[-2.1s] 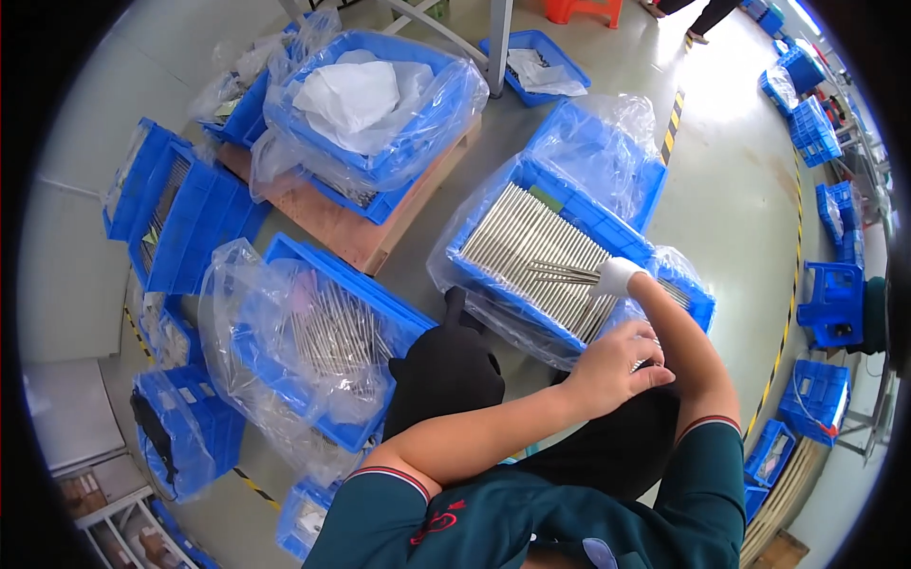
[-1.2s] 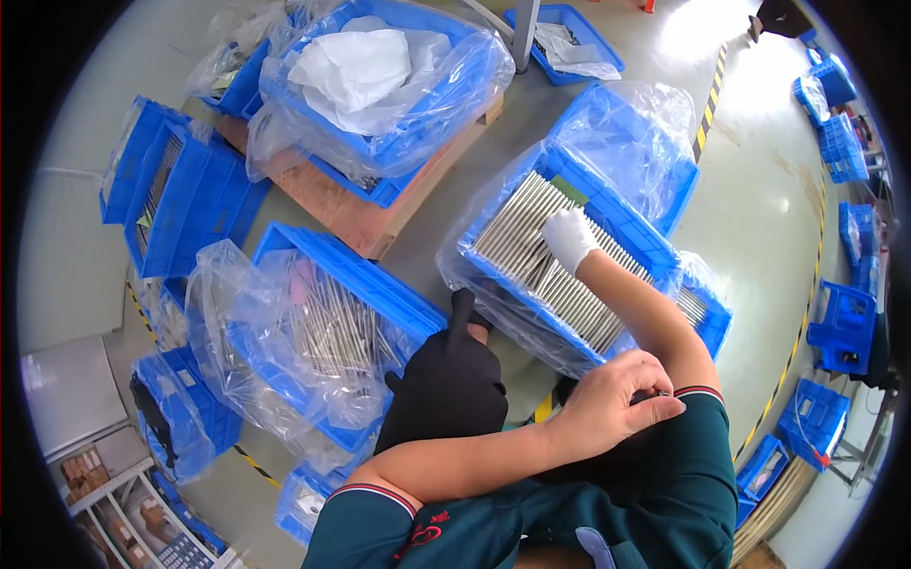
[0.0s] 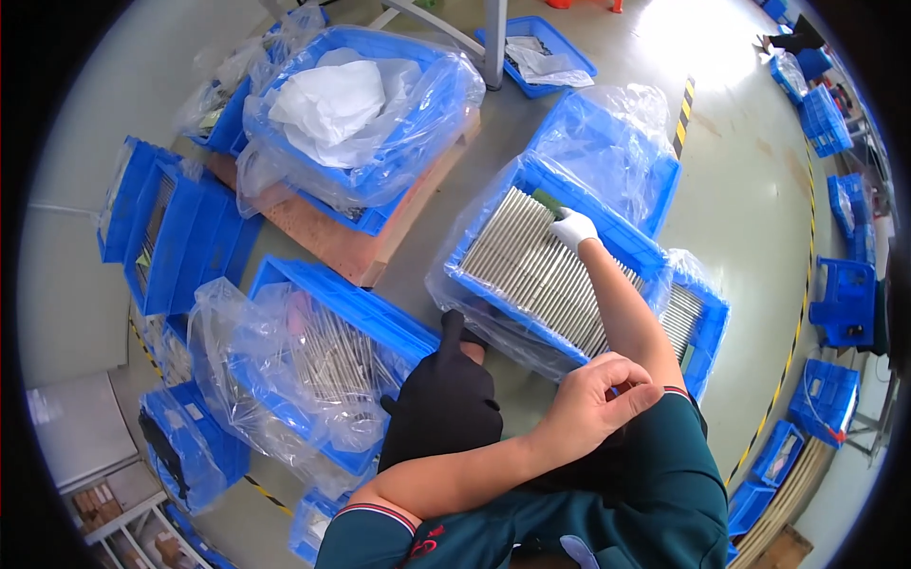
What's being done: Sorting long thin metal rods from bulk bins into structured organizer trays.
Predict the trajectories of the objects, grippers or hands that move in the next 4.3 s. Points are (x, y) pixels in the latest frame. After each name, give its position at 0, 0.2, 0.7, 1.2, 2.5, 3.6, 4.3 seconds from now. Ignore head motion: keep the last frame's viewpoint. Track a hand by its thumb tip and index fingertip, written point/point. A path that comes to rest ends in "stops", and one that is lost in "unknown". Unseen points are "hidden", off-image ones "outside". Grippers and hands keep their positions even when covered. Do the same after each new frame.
left hand: (653, 391)/(647, 388) (644, 379)/(643, 379) (640, 367)/(639, 373) (656, 351)/(647, 358) (668, 318)/(661, 338) (655, 322)/(653, 335) (622, 323)/(626, 338)
right hand: (554, 225)/(557, 209) (570, 222)/(571, 208) (697, 370)/(697, 364) (653, 385)/(654, 380) (662, 339)/(669, 325) (661, 345)/(666, 330) (682, 405)/(681, 396)

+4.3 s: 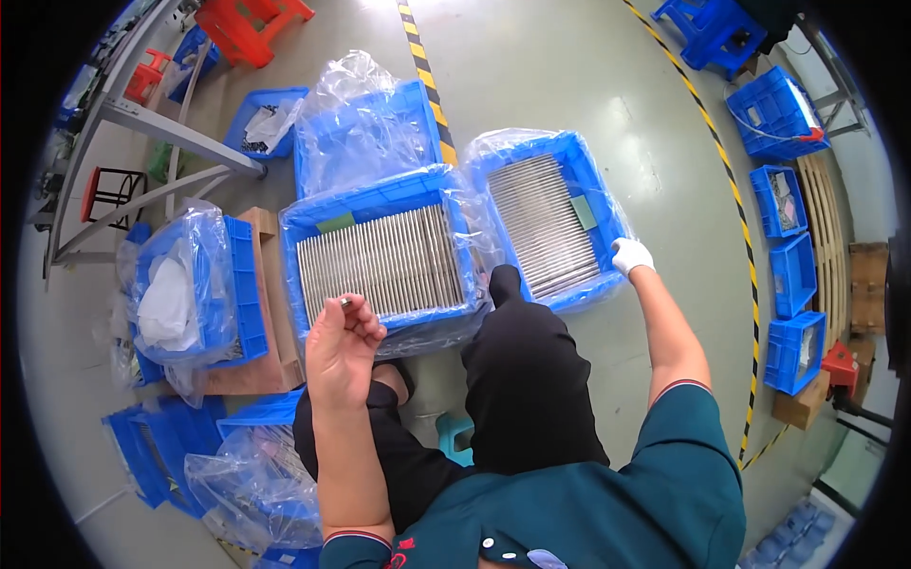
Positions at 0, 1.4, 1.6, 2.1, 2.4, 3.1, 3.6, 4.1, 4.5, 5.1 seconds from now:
bunch of long metal rods: hidden (563, 284) (561, 286) (571, 285) (563, 280) (493, 192) (313, 280) (309, 249) (309, 248) (328, 204)
small metal ring gauge: (346, 303) (346, 297) (348, 296) (351, 297) (334, 303) (276, 294) (239, 289) (285, 270) (284, 270) hidden
left hand: (325, 302)/(355, 302) (327, 294)/(359, 295) (325, 293)/(359, 297) (314, 304)/(348, 304) (316, 305)/(346, 301) (277, 289)/(306, 284) (226, 301)/(245, 284) (271, 274)/(297, 262) (278, 274)/(290, 258) (298, 280)/(318, 279)
right hand: (617, 252)/(611, 246) (584, 282)/(589, 275) (569, 289)/(580, 281) (565, 301)/(566, 294) (568, 284)/(570, 278) (508, 226)/(516, 223) (330, 317)/(337, 312) (318, 286)/(330, 286) (321, 288)/(330, 285) (326, 237)/(342, 239)

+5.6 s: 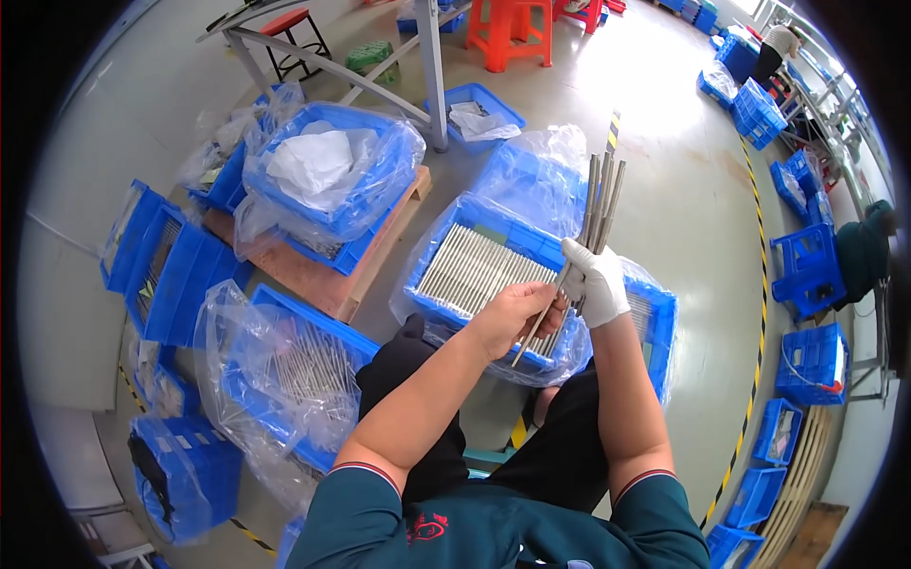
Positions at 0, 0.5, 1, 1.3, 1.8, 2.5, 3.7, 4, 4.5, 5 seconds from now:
bunch of long metal rods: (594, 235) (624, 232) (543, 241) (545, 258) (545, 252) (538, 246) (564, 246) (543, 255) (545, 262) (542, 263)
left hand: (552, 289)/(560, 308) (538, 280)/(549, 295) (533, 284)/(534, 291) (444, 216)/(465, 220) (475, 230)/(492, 229) (513, 256)/(522, 267) (544, 287)/(551, 307) (541, 292)/(551, 312) (465, 228)/(482, 237) (462, 229)/(482, 233)
right hand: (571, 240)/(576, 254) (608, 230)/(607, 253) (539, 260)/(542, 265) (539, 279)/(539, 279) (537, 276)/(538, 271) (530, 261)/(532, 264) (545, 257)/(551, 267) (530, 258)/(530, 266) (541, 272)/(544, 284) (536, 277)/(541, 283)

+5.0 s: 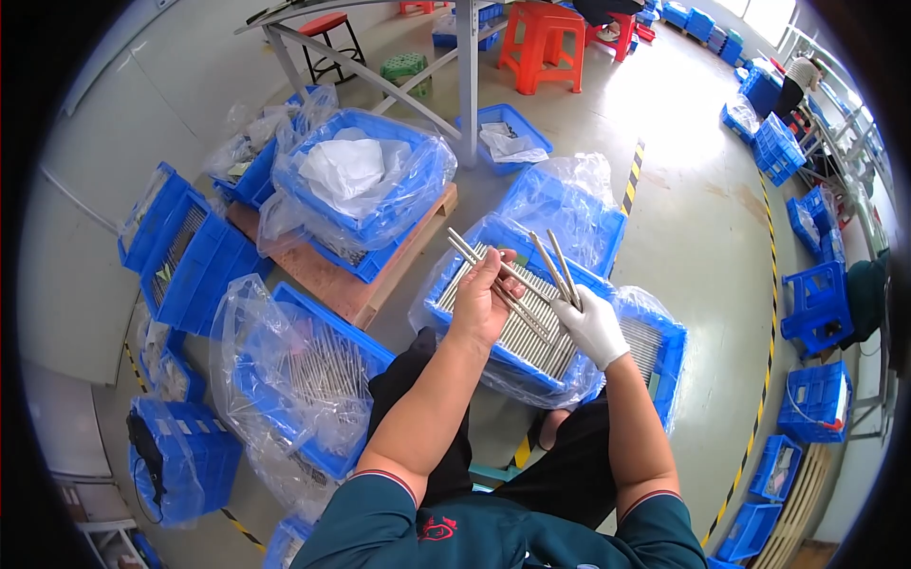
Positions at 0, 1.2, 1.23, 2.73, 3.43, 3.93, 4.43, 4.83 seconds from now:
bunch of long metal rods: (565, 289) (594, 270) (596, 272) (572, 288) (559, 296) (558, 297) (574, 304) (581, 329)
left hand: (492, 250)/(511, 255) (544, 286)/(550, 302) (548, 290)/(553, 308) (518, 265)/(529, 278) (538, 278)/(552, 282) (545, 286)/(557, 294) (565, 306)/(570, 328) (575, 330)/(577, 352)
right hand: (559, 302)/(562, 307) (575, 275)/(577, 287) (578, 270)/(579, 285) (568, 284)/(559, 300) (557, 298)/(551, 277) (556, 295)/(549, 280) (579, 265)/(575, 279) (631, 243)/(626, 259)

